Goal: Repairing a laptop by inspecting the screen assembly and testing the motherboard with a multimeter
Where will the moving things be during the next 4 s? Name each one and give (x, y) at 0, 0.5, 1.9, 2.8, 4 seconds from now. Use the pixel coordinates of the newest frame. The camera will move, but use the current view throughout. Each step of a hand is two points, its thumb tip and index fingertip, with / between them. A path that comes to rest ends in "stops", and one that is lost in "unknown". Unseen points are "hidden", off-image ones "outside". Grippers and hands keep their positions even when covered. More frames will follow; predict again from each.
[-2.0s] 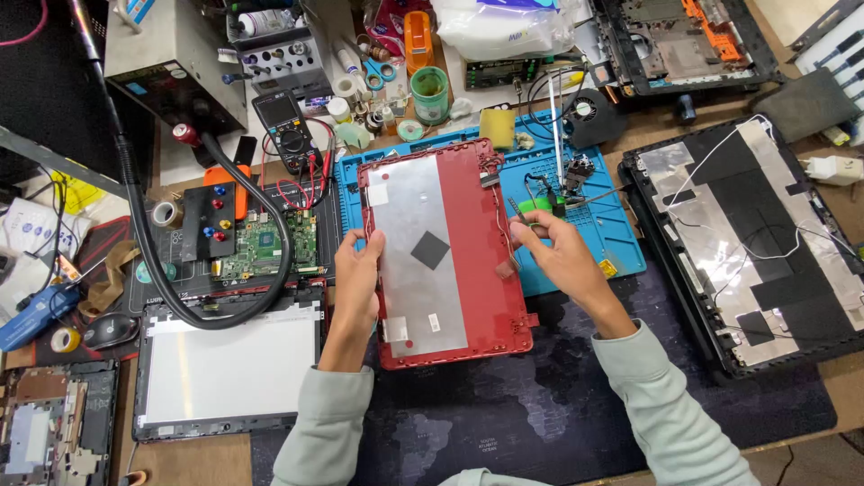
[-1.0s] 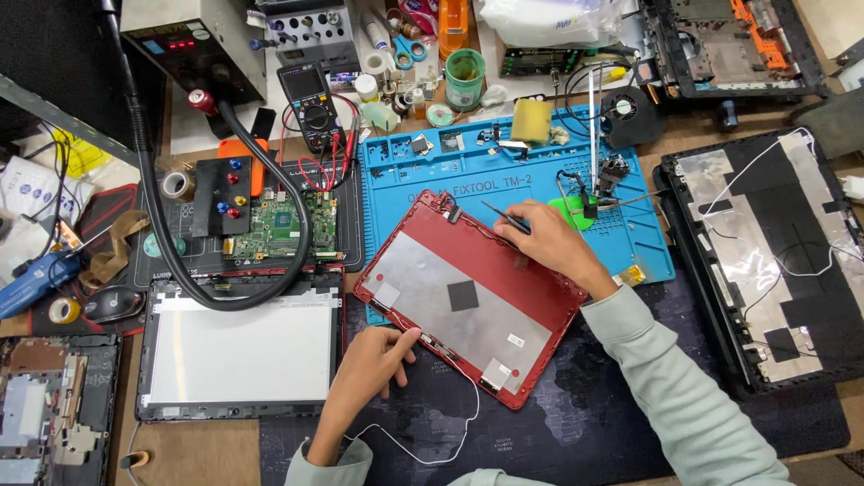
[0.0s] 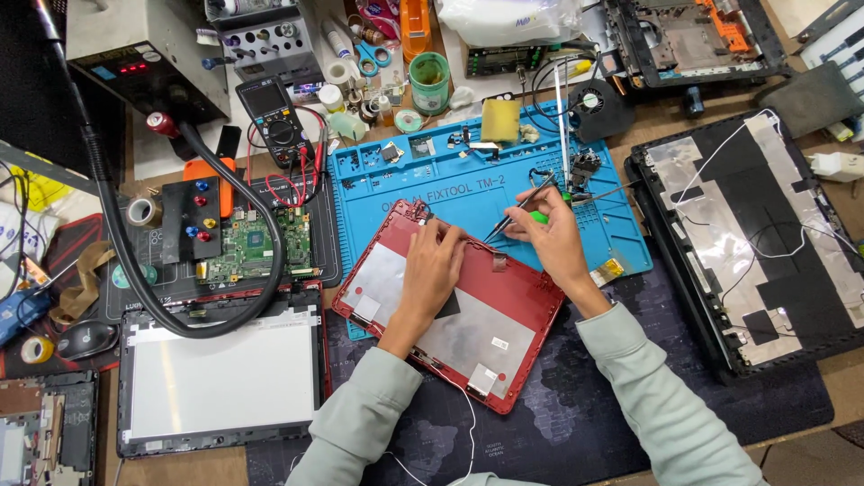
metal tweezers: (520, 207) (520, 208) (519, 198) (536, 190) (451, 181)
left hand: (464, 244)/(462, 240) (464, 245)/(464, 240) (430, 231)/(424, 208) (408, 220)/(413, 213) (392, 225)/(408, 216)
right hand: (511, 210)/(518, 199) (510, 208)/(520, 199) (513, 195)/(520, 187) (532, 186)/(542, 182) (439, 184)/(447, 176)

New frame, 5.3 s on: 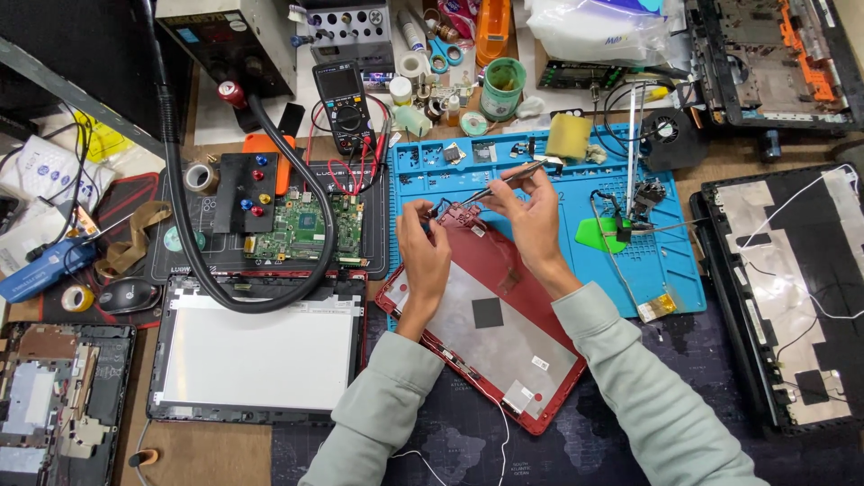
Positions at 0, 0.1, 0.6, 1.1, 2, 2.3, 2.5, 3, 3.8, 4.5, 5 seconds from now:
red laptop lid cover: (486, 317) (486, 317) (487, 318) (494, 317) (489, 340) (491, 342) stops
metal tweezers: (502, 184) (505, 183) (509, 204) (530, 245) (577, 276) (619, 232) (607, 219) (585, 225) stops
left hand: (432, 225)/(432, 210) (432, 226)/(434, 210) (432, 228)/(438, 209) (444, 263)/(420, 237) (514, 258)/(514, 237) (515, 257)/(511, 231) (510, 257)/(505, 243) (509, 258)/(505, 243) (509, 258)/(505, 244) (511, 259)/(498, 235) (511, 259)/(496, 236)
right hand: (495, 180)/(503, 174) (498, 177)/(505, 172) (506, 197)/(512, 192) (521, 220)/(516, 235) (572, 277)/(569, 297) (624, 222)/(601, 226) (610, 215)/(593, 213) (569, 234)/(575, 216) (566, 234)/(571, 222) stops

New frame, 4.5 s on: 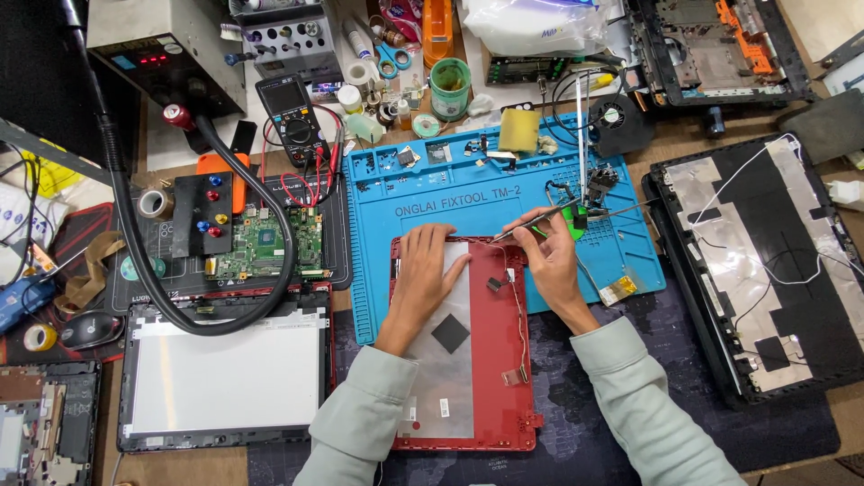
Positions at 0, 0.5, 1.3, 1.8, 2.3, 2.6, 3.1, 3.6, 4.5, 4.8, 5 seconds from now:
metal tweezers: (532, 221) (533, 221) (496, 224) (482, 227) (482, 226) (477, 233) (481, 230) (485, 229) (521, 213) (533, 208) (478, 238)
left hand: (471, 256)/(456, 233) (470, 256)/(453, 234) (441, 261)/(423, 241) (441, 261)/(422, 241) (442, 260)/(421, 241) (441, 261)/(417, 238) (430, 255)/(400, 233) (428, 256)/(400, 232) (422, 282)/(395, 246) (420, 301)/(395, 262) (418, 307)/(394, 275)
right hand: (519, 227)/(524, 218) (517, 229)/(522, 220) (479, 237)/(485, 221) (472, 237)/(473, 225) (465, 237)/(469, 229) (461, 246)/(463, 237) (464, 242)/(467, 233) (470, 242)/(475, 228) (506, 221)/(515, 209) (515, 210)/(525, 202) (459, 248)/(464, 236)

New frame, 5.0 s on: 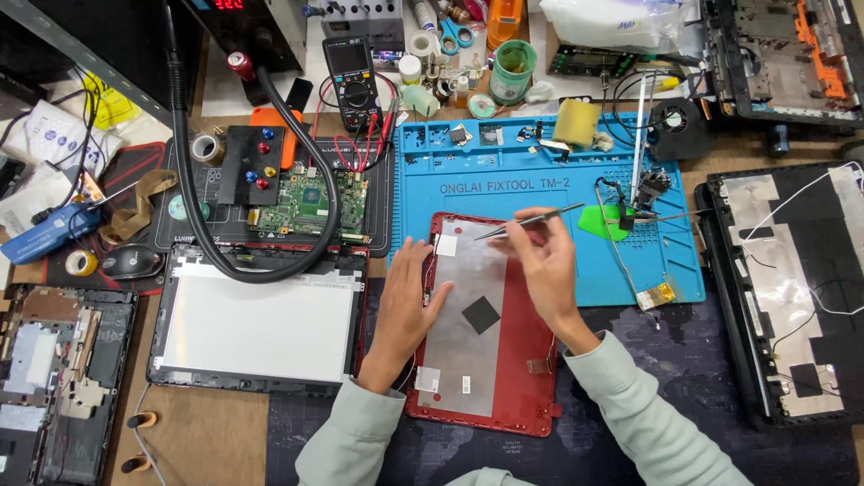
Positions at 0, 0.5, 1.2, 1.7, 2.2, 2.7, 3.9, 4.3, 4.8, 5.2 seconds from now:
metal tweezers: (529, 221) (481, 223) (483, 226) (487, 226) (492, 225) (493, 227) (494, 228) (492, 230) (498, 227) (517, 221)
left hand: (454, 284)/(434, 248) (450, 286)/(427, 255) (450, 286)/(426, 255) (453, 288)/(427, 256) (454, 293)/(428, 257) (423, 278)/(428, 259) (422, 281)/(438, 281) (423, 284)/(438, 294) (430, 289)/(446, 312) (422, 282)/(436, 263)
right hand: (509, 228)/(514, 217) (463, 228)/(475, 217) (469, 232)/(479, 220) (476, 231)/(482, 220) (480, 231)/(486, 219) (482, 231)/(489, 218) (490, 233)/(492, 222) (487, 237)/(489, 223) (492, 231)/(495, 218) (507, 223)/(506, 212)

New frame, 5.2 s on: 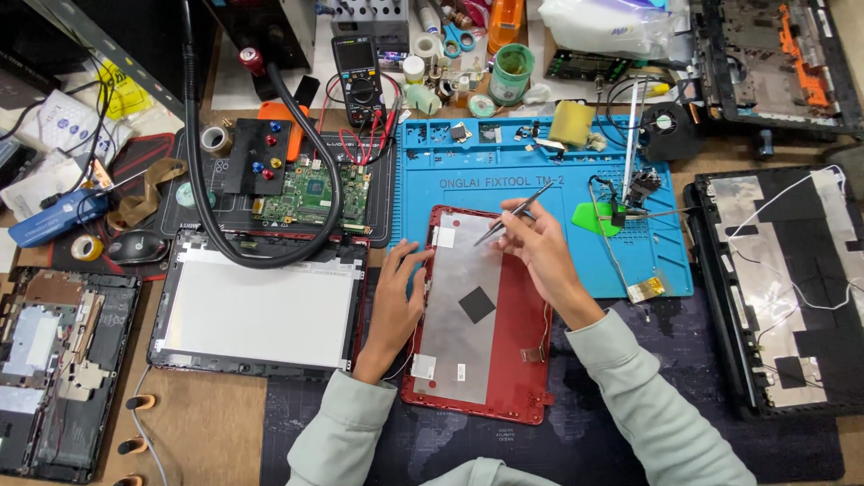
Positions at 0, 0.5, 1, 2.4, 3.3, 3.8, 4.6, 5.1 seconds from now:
red laptop lid cover: (485, 312) (489, 317) (497, 288) (505, 260) stops
metal tweezers: (513, 213) (570, 274) (583, 307) (470, 296) (491, 288) (524, 260) (606, 248) (608, 250)
left hand: (421, 271)/(435, 253) (436, 279)/(440, 254) (474, 238)/(484, 223) (395, 286)/(393, 264) (422, 272)/(431, 263) (453, 280)/(461, 271) (429, 275)/(419, 253) (447, 281)/(435, 252)
right hand: (504, 214)/(503, 204) (572, 289)/(566, 310) (581, 296)/(559, 309) (459, 305)/(453, 315) (479, 309)/(482, 305) (537, 265)/(527, 260) (595, 251)/(604, 235) (596, 246)/(600, 238)

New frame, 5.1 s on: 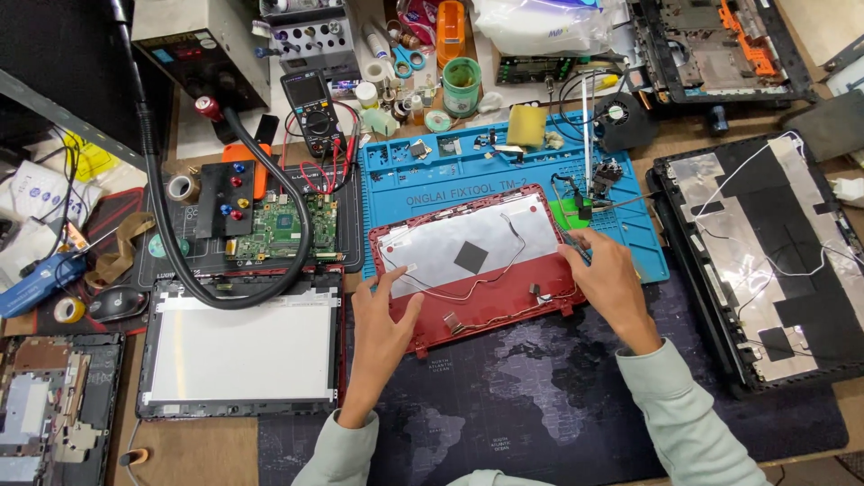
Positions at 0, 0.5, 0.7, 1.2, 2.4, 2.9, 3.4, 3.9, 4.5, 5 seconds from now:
metal tweezers: (576, 246) (570, 246) (544, 242) (385, 308) (360, 318) (369, 329) (421, 308) (531, 245) (578, 225) (573, 229)
white LCD panel with black bezel: (242, 348) (242, 348) (242, 348) (242, 348) (250, 352) (263, 383) (313, 373) (423, 295) (473, 262) (473, 265)
left hand: (420, 297)/(405, 270) (407, 297)/(400, 272) (402, 297)/(395, 272) (282, 308)/(279, 291) (163, 343)/(136, 338) (174, 384)/(147, 392) (220, 385)/(197, 394) (331, 309)/(314, 305) (391, 269)/(369, 258) (392, 279)/(368, 266)
right hand: (564, 243)/(568, 234) (557, 245)/(564, 236) (531, 243)/(525, 249) (361, 325)/(364, 322) (338, 333)/(347, 307) (351, 348)/(360, 326) (399, 328)/(411, 307) (506, 260)/(510, 242) (560, 235)/(560, 221) (557, 244)/(558, 226)

